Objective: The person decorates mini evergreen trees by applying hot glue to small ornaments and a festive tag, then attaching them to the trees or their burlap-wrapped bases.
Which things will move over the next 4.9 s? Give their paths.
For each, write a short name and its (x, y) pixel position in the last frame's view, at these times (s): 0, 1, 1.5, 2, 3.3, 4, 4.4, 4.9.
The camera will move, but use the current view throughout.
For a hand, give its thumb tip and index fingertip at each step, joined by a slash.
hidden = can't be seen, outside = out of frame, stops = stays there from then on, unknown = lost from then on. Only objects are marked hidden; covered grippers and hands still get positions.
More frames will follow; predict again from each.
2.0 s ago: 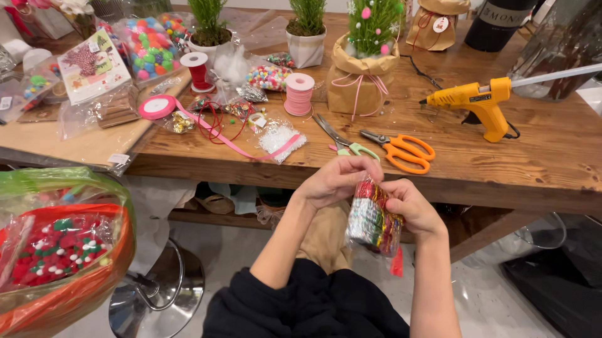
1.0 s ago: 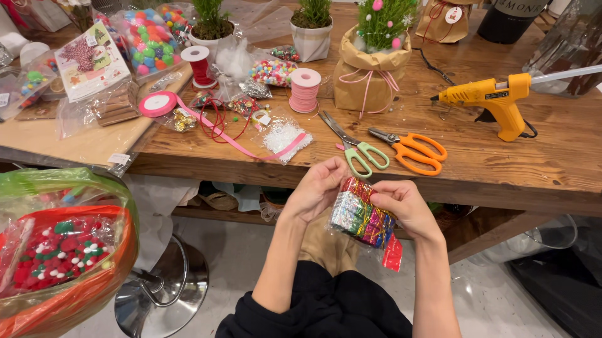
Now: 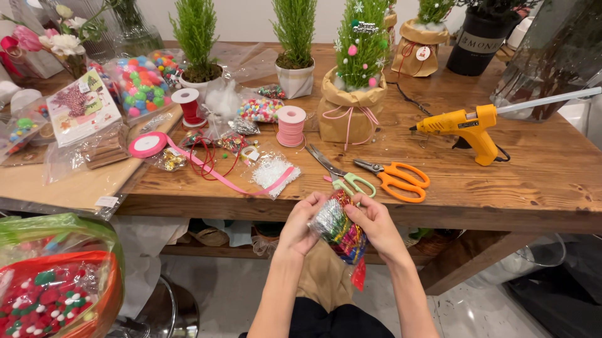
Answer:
clear packet of mini foil gift boxes: (341, 230) (348, 221) (351, 219) (361, 207) (362, 200) (367, 202) (368, 204) (374, 197)
left hand: (327, 199)/(330, 201) (315, 180)/(336, 183) (328, 188)/(326, 196) (339, 171)/(348, 168) (344, 88)/(343, 85) (351, 77)/(345, 78) (353, 76)/(349, 75) (349, 70)/(344, 73)
right hand: (345, 207)/(341, 206) (355, 201)/(353, 200) (357, 203)/(357, 191) (368, 190)/(372, 174) (374, 186)/(370, 173) (379, 188)/(377, 175) (381, 188)/(379, 175) (393, 182)/(399, 175)

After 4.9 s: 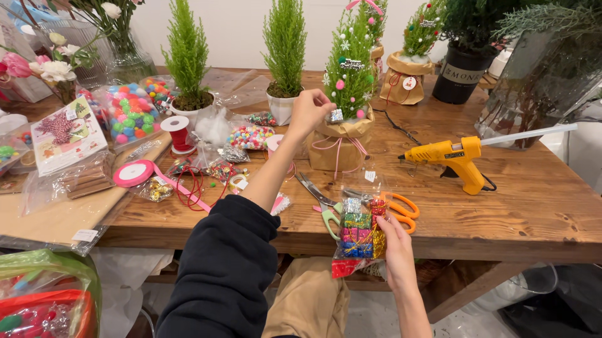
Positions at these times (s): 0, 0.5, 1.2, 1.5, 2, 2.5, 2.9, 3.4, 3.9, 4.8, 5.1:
clear packet of mini foil gift boxes: (360, 233) (357, 230) (355, 242) (345, 240) (352, 235) (354, 228) (359, 222) (360, 220) (353, 210) (347, 208) (346, 210)
green mini gift box: hidden hidden hidden hidden hidden hidden hidden hidden (350, 189) (350, 178) (350, 175)
left hand: (335, 105)/(330, 108) (350, 175)/(356, 173) (343, 221)/(350, 214) (337, 223)/(350, 215) (345, 226)/(350, 217) (350, 213)/(349, 199) (353, 220)/(352, 202) (351, 215)/(355, 199) (345, 195)/(352, 187) (347, 182)/(350, 174) (347, 179)/(350, 171)
right hand: (379, 219)/(385, 209) (379, 221)/(382, 203) (376, 217)/(368, 202) (356, 249)/(357, 214) (354, 243)/(361, 207) (357, 235)/(366, 202) (362, 232)/(376, 202) (361, 230)/(375, 201) (357, 223)/(365, 195) (342, 217)/(358, 174) (338, 219)/(357, 170)

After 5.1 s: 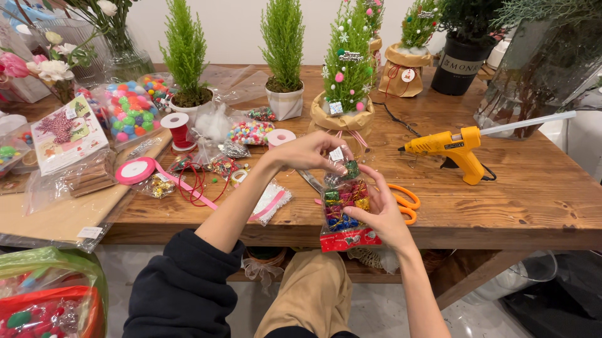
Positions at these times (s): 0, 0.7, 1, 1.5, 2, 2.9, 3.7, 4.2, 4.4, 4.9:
clear packet of mini foil gift boxes: (347, 205) (349, 199) (357, 200) (363, 203) (363, 203) (360, 204) (358, 209) (351, 231) (348, 230) (345, 221)
green mini gift box: (350, 169) (355, 150) (326, 110) (323, 105) (325, 106) (324, 104) (324, 107) stops
left hand: (347, 173)/(351, 165) (350, 152)/(350, 147) (328, 109)/(323, 110) (323, 102)/(318, 104) (323, 104)/(314, 101) (320, 111)/(313, 101) (333, 128)/(341, 123) (341, 195)/(349, 203) (344, 208)/(346, 210) (347, 206)/(335, 194)
right hand: (339, 214)/(357, 164) (346, 205)/(369, 164) (359, 204)/(383, 166) (368, 207)/(391, 171) (368, 206)/(387, 171) (365, 215)/(383, 169) (362, 215)/(375, 173) (356, 236)/(358, 186) (354, 232)/(358, 187) (349, 223)/(360, 178)

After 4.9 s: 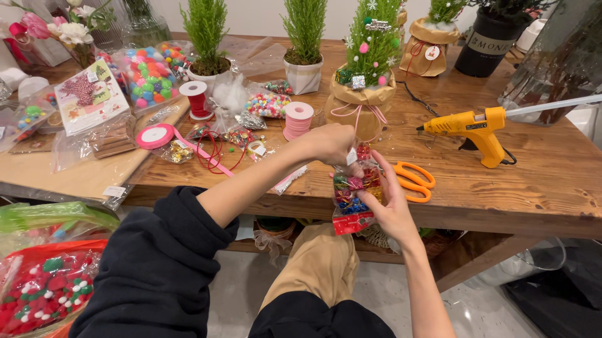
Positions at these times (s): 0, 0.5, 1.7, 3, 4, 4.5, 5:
clear packet of mini foil gift boxes: (357, 191) (358, 182) (355, 158) (373, 158) (374, 161) (368, 167) (356, 166)
magenta mini gift box: hidden hidden (328, 154) (326, 118) (354, 110) (353, 112) (343, 119)
left hand: (360, 176)/(349, 164) (356, 186)/(347, 165) (353, 148)/(350, 141) (345, 133)/(337, 122) (385, 131)/(393, 119) (384, 125)/(383, 125) (370, 140)/(361, 135)
right hand: (362, 192)/(376, 148) (356, 185)/(381, 152) (347, 161)/(355, 129) (368, 161)/(388, 134) (378, 145)/(389, 115) (387, 129)/(372, 124) (383, 131)/(375, 123)

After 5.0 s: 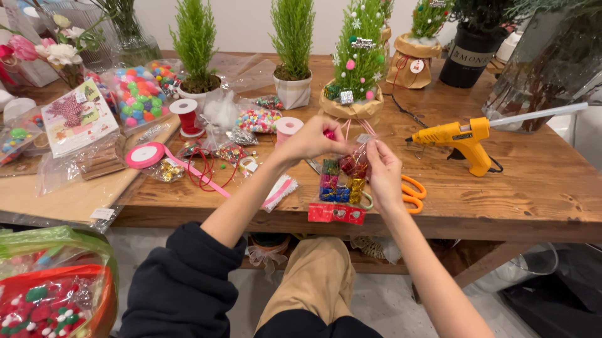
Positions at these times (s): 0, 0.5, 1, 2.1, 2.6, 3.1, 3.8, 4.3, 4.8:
clear packet of mini foil gift boxes: (342, 181) (288, 164) (183, 134) stops
magenta mini gift box: (329, 134) hidden hidden (350, 111) (329, 96) (332, 93) (333, 91) (334, 91) (324, 165)
left hand: (356, 154)/(347, 149) (275, 125)/(262, 122) (129, 101)/(110, 97) (340, 124)/(336, 102) (332, 109)/(330, 92) (333, 102)/(335, 87) (333, 102)/(336, 86) (335, 101)/(338, 85) (320, 169)/(326, 157)
right hand: (369, 144)/(361, 137) (316, 150)/(321, 131) (331, 142)/(328, 133) (358, 118)/(343, 118) (337, 124)/(338, 111) (342, 106)/(343, 88) (346, 109)/(345, 93) (425, 120)/(423, 116) (461, 163)/(478, 143)

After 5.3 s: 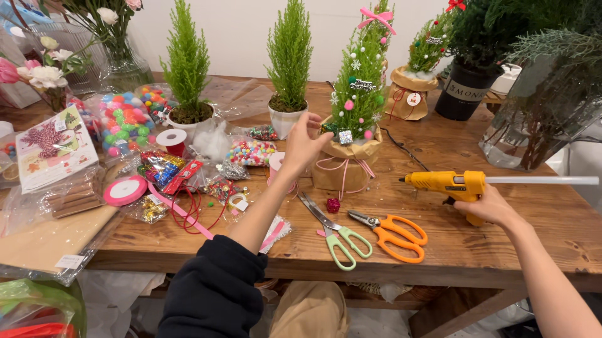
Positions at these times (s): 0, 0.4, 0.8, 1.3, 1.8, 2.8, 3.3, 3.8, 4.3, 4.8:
green mini gift box: (329, 129) (329, 127) (331, 127) (355, 137) (365, 142) (361, 138) (334, 120) (331, 123) (331, 126) (334, 132)
yellow hot glue gun: (455, 186) (485, 173) (504, 156) (447, 168) (445, 170) (445, 173) (454, 172) stops
left hand: (331, 134)/(322, 123) (326, 131)/(323, 124) (326, 134)/(327, 127) (348, 135)/(344, 135) (358, 136)/(357, 138) (355, 135)/(351, 135) (332, 124)/(329, 119) (329, 126)/(327, 121) (333, 131)/(334, 127) (323, 123)/(338, 129)
right hand: (455, 205)/(457, 190) (467, 192)/(470, 177) (474, 182)/(476, 172) (427, 188)/(420, 181) (426, 190)/(420, 185) (427, 192)/(423, 189) (436, 192)/(426, 183) stops

